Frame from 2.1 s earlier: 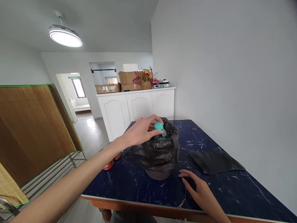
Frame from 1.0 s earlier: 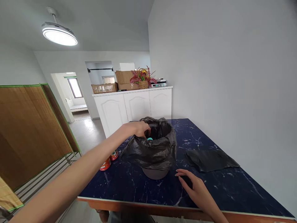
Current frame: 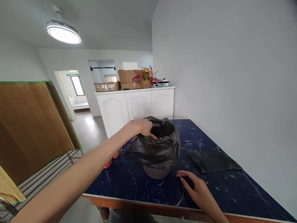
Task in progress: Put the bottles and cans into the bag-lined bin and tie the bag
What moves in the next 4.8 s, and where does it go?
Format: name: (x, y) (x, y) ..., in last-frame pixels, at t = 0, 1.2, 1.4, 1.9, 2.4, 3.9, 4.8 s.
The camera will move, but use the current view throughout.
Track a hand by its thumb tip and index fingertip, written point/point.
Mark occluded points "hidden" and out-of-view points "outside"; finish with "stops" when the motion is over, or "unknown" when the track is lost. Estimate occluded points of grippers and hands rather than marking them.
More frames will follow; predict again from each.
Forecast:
orange soda can: (116, 155) (129, 101) (151, 119) hidden hidden hidden hidden
orange soda can: (108, 164) (108, 164) (108, 164) (108, 164) (103, 159) (148, 134) (148, 134)
left hand: (156, 140)/(148, 138) (131, 103)/(121, 95) (155, 120)/(149, 110) (134, 124)/(131, 118) (105, 161)/(104, 151) (144, 120)/(143, 116) (127, 136)/(130, 141)
right hand: (181, 178)/(177, 172) (181, 179)/(177, 173) (181, 179)/(177, 173) (182, 179)/(177, 173) (181, 179)/(177, 173) (181, 178)/(176, 172) (180, 152)/(177, 151)

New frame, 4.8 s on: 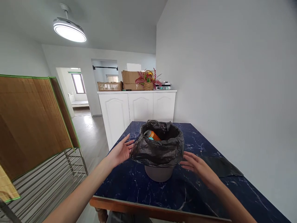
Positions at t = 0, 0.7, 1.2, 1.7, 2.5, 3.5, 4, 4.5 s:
black trash bag with rubbish: (158, 148) (160, 139) (161, 127) (160, 121) (159, 113) (90, 150) (93, 167) (94, 177)
left hand: (131, 136)/(134, 141) (136, 121)/(136, 116) (141, 104)/(139, 100) (139, 92)/(134, 90) (130, 70)/(123, 68) (27, 104)/(23, 104) (44, 147)/(37, 140) (44, 148)/(31, 151)
right hand: (184, 155)/(180, 154) (184, 130)/(185, 132) (183, 110)/(184, 109) (185, 100)/(185, 99) (188, 82)/(192, 83) (147, 90)/(151, 89) (150, 119)/(150, 123) (162, 126)/(158, 131)

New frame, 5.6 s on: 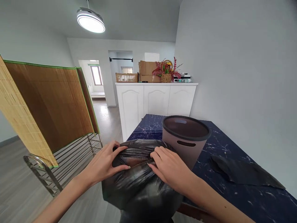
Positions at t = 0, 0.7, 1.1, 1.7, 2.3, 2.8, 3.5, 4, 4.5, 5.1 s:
black trash bag with rubbish: (142, 183) (144, 178) (145, 178) (145, 177) (143, 175) (140, 170) (137, 168) (136, 173) (138, 180) (134, 189)
left hand: (127, 166)/(127, 148) (131, 163)/(131, 136) (143, 161)/(146, 136) (153, 141)/(146, 148) (149, 138)/(145, 141) (106, 129)/(102, 125) (109, 141)/(122, 141) (120, 132)/(125, 134) (134, 140)/(131, 150) (134, 147)/(139, 146)
right hand: (151, 163)/(153, 162) (155, 144)/(146, 135) (151, 136)/(143, 125) (146, 141)/(135, 134) (145, 142)/(139, 143) (166, 123)/(160, 130) (161, 123)/(159, 130) (150, 129)/(149, 137) unknown

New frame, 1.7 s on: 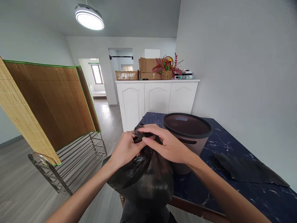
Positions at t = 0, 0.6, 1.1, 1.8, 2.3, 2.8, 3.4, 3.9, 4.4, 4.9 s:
black trash bag with rubbish: (145, 175) (143, 173) (140, 168) (137, 166) (136, 171) (138, 178) (134, 187) (128, 202) (130, 198) (130, 191)
left hand: (153, 139)/(146, 146) (149, 136)/(145, 139) (105, 127)/(101, 123) (109, 139)/(122, 139) (119, 130)/(125, 132) (134, 138)/(131, 148) (134, 145)/(139, 144) (127, 161)/(147, 161) (147, 174)/(136, 125) (130, 163)/(130, 160)
right hand: (146, 139)/(135, 132) (144, 140)/(139, 141) (167, 121)/(160, 128) (160, 120)/(159, 127) (150, 127)/(149, 135) unknown

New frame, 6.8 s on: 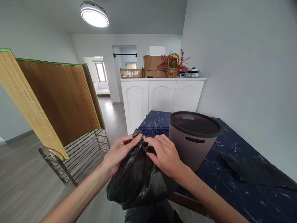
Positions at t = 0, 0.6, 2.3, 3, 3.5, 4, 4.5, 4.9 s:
black trash bag with rubbish: (139, 177) (136, 174) outside (237, 139) stops
left hand: (143, 136)/(145, 139) (133, 140)/(136, 144) (143, 148)/(142, 154) (145, 152)/(143, 157) (144, 151)/(143, 156) (148, 153)/(145, 146) stops
right hand: (147, 146)/(142, 142) (158, 174)/(145, 157) (296, 138)/outside (239, 128)/(242, 131) (226, 162)/(222, 158) (210, 172)/(206, 170) (211, 172)/(206, 172) (219, 170)/(215, 167)

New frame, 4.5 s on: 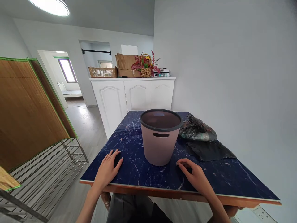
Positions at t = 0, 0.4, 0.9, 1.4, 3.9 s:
spare black trash bag: (210, 150) (210, 150) (210, 150) (195, 163) (138, 181)
left hand: (122, 159)/(121, 153) (123, 159)/(121, 152) (122, 159)/(121, 153) (124, 165)/(126, 158) outside/(119, 199)
right hand: (179, 164)/(177, 164) (186, 161)/(184, 158) (197, 163)/(198, 156) (210, 161)/(207, 152) (150, 192)/(138, 186)

